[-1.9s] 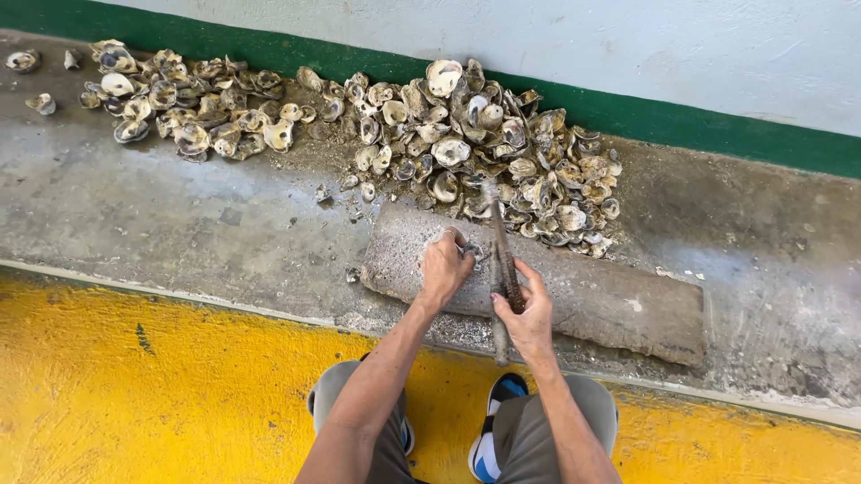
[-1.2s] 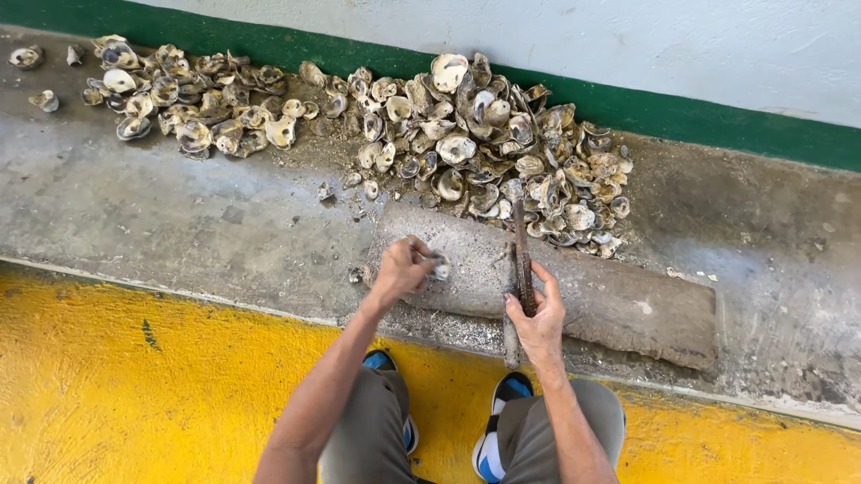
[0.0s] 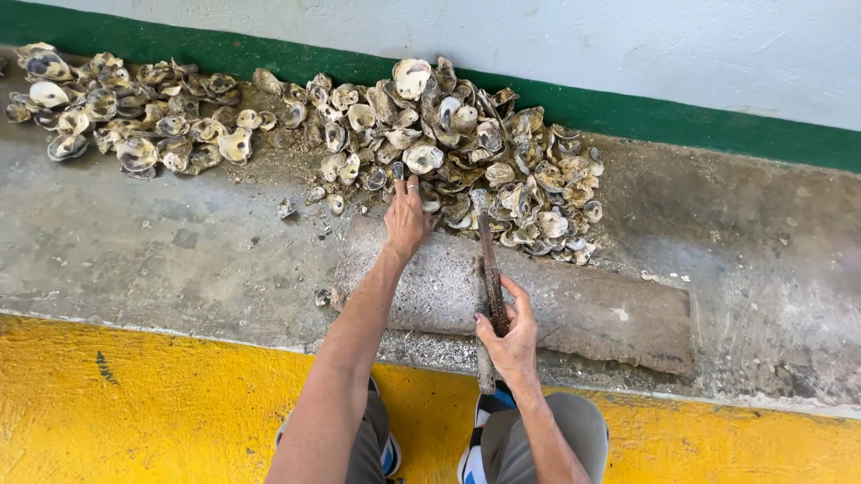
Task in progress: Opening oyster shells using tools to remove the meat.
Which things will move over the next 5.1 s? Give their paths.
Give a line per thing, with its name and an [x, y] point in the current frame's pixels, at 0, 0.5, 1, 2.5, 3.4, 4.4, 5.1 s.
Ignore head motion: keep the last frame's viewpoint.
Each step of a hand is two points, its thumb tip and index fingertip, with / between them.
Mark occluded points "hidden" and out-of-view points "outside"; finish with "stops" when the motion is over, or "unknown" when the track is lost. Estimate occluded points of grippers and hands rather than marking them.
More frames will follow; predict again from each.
rusty metal rod hammer: [488, 261] [489, 259] [503, 253] [463, 258] [468, 345] [479, 267] [470, 280]
gray metal shucking tool: [484, 324] [481, 319] [493, 316] [458, 321] [423, 293] stops
pearly white oyster shell: [405, 203] [397, 205] [440, 272] [442, 284] stops
left hand: [418, 216]/[417, 182] [409, 201]/[409, 198] [442, 284]/[443, 278] [454, 341]/[450, 315] [407, 319]/[406, 293] stops
right hand: [479, 317]/[502, 279] [477, 313]/[499, 278] [491, 312]/[515, 276] [455, 310]/[475, 274] [485, 398]/[490, 364] [508, 326]/[505, 291] [495, 316]/[491, 283]

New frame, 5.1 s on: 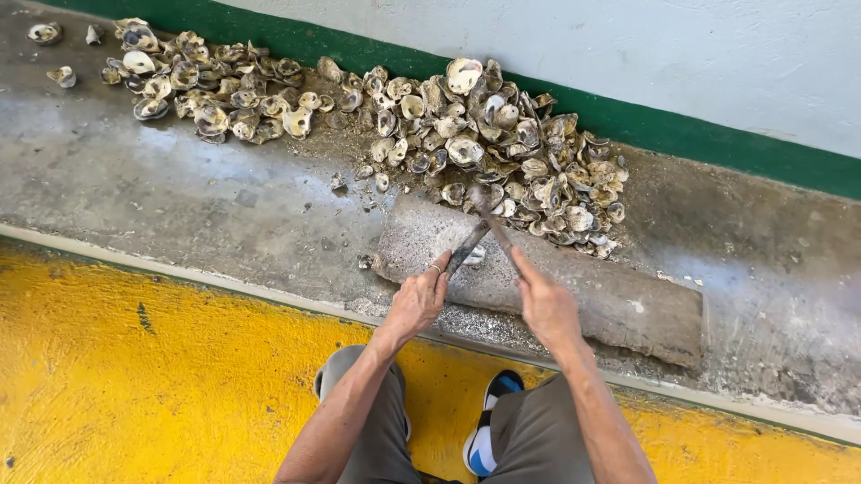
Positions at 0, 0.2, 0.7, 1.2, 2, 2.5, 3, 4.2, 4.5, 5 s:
rusty metal rod hammer: [504, 242] [506, 245] [502, 235] [488, 240] [490, 234] [505, 238] [500, 240] [525, 223] [506, 236] [520, 233]
gray metal shucking tool: [461, 253] [464, 254] [496, 283] [485, 290] [486, 284] [495, 286] [491, 287] [519, 280] [501, 285] [511, 280]
pearly white oyster shell: [472, 254] [472, 254] [472, 254] [464, 253] [467, 254] [347, 138] [245, 79] stops
dark brown oyster shell: hidden hidden hidden [437, 158] [437, 158] [437, 158] [437, 158] [484, 247] [484, 250] [474, 226]
left hand: [445, 273]/[448, 249] [451, 279]/[447, 256] [471, 277]/[475, 270] [470, 262]/[458, 241] [465, 254]/[460, 252] [348, 144]/[335, 135] [442, 195]/[442, 181] [461, 276]/[463, 275] [468, 285]/[471, 270] [460, 226]/[462, 224]
right hand: [524, 276]/[524, 245] [517, 285]/[521, 257] [492, 280]/[509, 250] [479, 285]/[496, 256] [481, 284]/[503, 250] [490, 281]/[509, 254] [487, 283]/[506, 257] [517, 276]/[533, 246] [499, 280]/[512, 254] [507, 276]/[524, 249]

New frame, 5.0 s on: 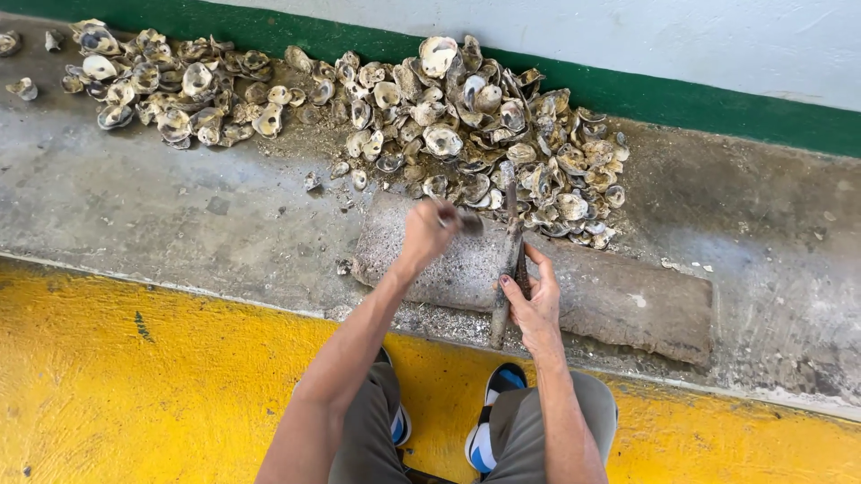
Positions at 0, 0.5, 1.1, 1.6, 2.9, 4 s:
rusty metal rod hammer: [515, 230] [520, 223] [491, 230] [479, 239] [465, 247] [481, 256]
gray metal shucking tool: [507, 282] [511, 281] [493, 289] [483, 293] [462, 298] [440, 267]
dark brown oyster shell: [465, 222] [462, 207] [462, 245] [462, 249] hidden [460, 257]
left hand: [452, 220]/[455, 217] [442, 206]/[435, 197] [451, 242]/[453, 231] [450, 242]/[451, 241] [465, 315]/[453, 295] [424, 294]/[422, 274]
right hand: [502, 278]/[521, 246] [506, 276]/[527, 244] [490, 284]/[503, 251] [479, 290]/[492, 256] [474, 293]/[484, 264] [499, 295]/[496, 258]

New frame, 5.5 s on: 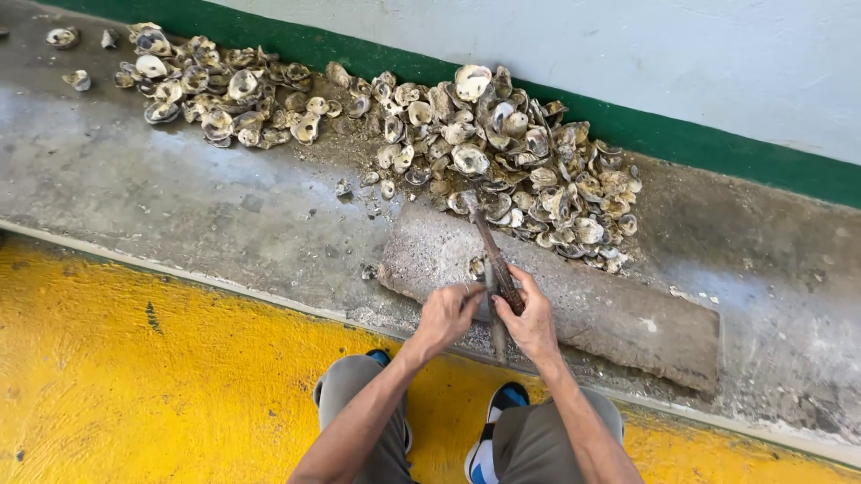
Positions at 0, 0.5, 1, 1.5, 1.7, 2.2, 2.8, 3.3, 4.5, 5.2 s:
rusty metal rod hammer: [494, 253] [500, 248] [522, 243] [524, 244] [521, 244] [525, 244] [528, 243] [516, 249] [529, 244] [522, 258]
gray metal shucking tool: [495, 309] [497, 302] [514, 298] [516, 300] [514, 300] [519, 301] [518, 299] [511, 301] [478, 274] [474, 274]
dark brown oyster shell: [478, 268] [475, 253] [481, 265] [297, 92] hidden hidden hidden hidden hidden hidden
small dark gray oyster shell: [417, 176] [417, 176] [417, 176] [417, 176] [417, 176] [429, 171] [480, 254] stops
left hand: [479, 298]/[484, 284] [475, 258]/[475, 250] [467, 255]/[466, 254] [287, 119]/[275, 103] [332, 142]/[333, 135] [439, 196]/[430, 184] [480, 298]/[476, 273] [484, 296]/[486, 274] [467, 283]/[474, 260] [464, 282]/[471, 260]
right hand: [496, 299]/[510, 266] [494, 300]/[514, 263] [512, 295]/[534, 260] [514, 295]/[536, 263] [512, 295]/[532, 261] [515, 294]/[537, 262] [516, 295]/[538, 261] [508, 296]/[529, 262] [545, 296]/[550, 264] [540, 303]/[540, 272]

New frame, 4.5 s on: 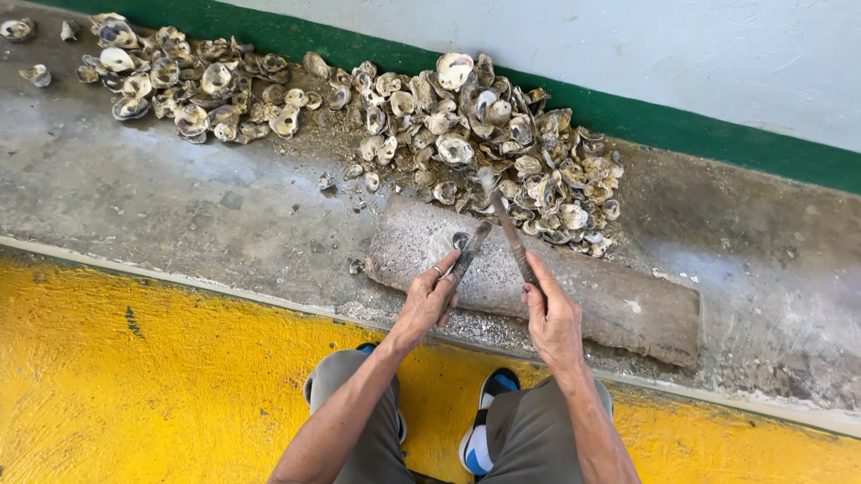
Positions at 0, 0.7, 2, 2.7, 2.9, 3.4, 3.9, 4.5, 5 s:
rusty metal rod hammer: [511, 234] [504, 249] [480, 236] [493, 236] [495, 235] [499, 235] [496, 232] [494, 233] [524, 215]
gray metal shucking tool: [461, 268] [457, 267] [484, 290] [489, 290] [491, 289] [494, 287] [492, 286] [492, 286] [516, 280]
small dark gray oyster shell: [461, 242] [461, 242] [461, 242] [469, 251] [467, 252] [423, 231] hidden hidden hidden
gray and white oyster shell: [445, 192] [445, 192] [445, 192] [445, 192] [445, 192] [445, 192] [445, 192] [452, 188] [460, 245]
left hand: [451, 276]/[457, 253] [447, 276]/[453, 254] [478, 295]/[465, 264] [461, 250]/[456, 247] [458, 251]/[455, 251] [411, 229]/[414, 232] [388, 167]/[389, 160] [440, 186]/[441, 185] [448, 244]/[447, 235]
right hand: [529, 286]/[533, 253] [525, 293]/[523, 261] [482, 281]/[495, 247] [487, 285]/[503, 251] [489, 284]/[506, 250] [492, 283]/[508, 252] [490, 281]/[506, 249] [488, 282]/[504, 249] [514, 274]/[529, 243]

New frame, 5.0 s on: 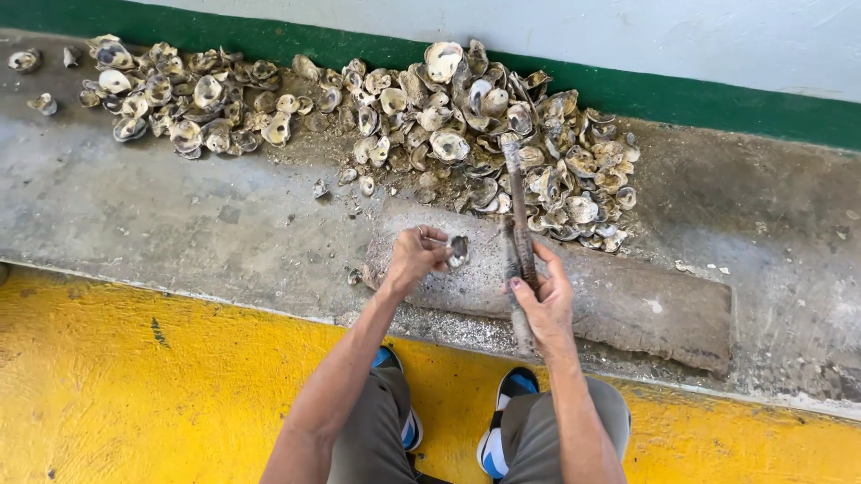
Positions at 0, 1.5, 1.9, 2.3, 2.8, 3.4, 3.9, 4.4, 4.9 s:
rusty metal rod hammer: [521, 215] [487, 242] [495, 265] [507, 244] [505, 247] [524, 223] [530, 218] [485, 253] [499, 249]
gray metal shucking tool: [517, 286] [473, 289] [448, 277] [451, 271] [452, 260] [450, 268] [452, 267] [460, 285] [486, 300]
left hand: [446, 249]/[445, 240] [475, 318]/[466, 291] [439, 300]/[439, 271] [435, 299]/[438, 273] [432, 295]/[437, 274] [434, 299]/[438, 275] [434, 298]/[439, 275] [457, 315]/[450, 290] [458, 251]/[445, 239]
right hand: [513, 281]/[529, 244] [496, 290]/[500, 262] [514, 302]/[511, 267] [524, 293]/[524, 263] [525, 289]/[520, 256] [547, 286]/[551, 252] [540, 288]/[550, 256] [488, 301]/[497, 273] [481, 301]/[502, 269]

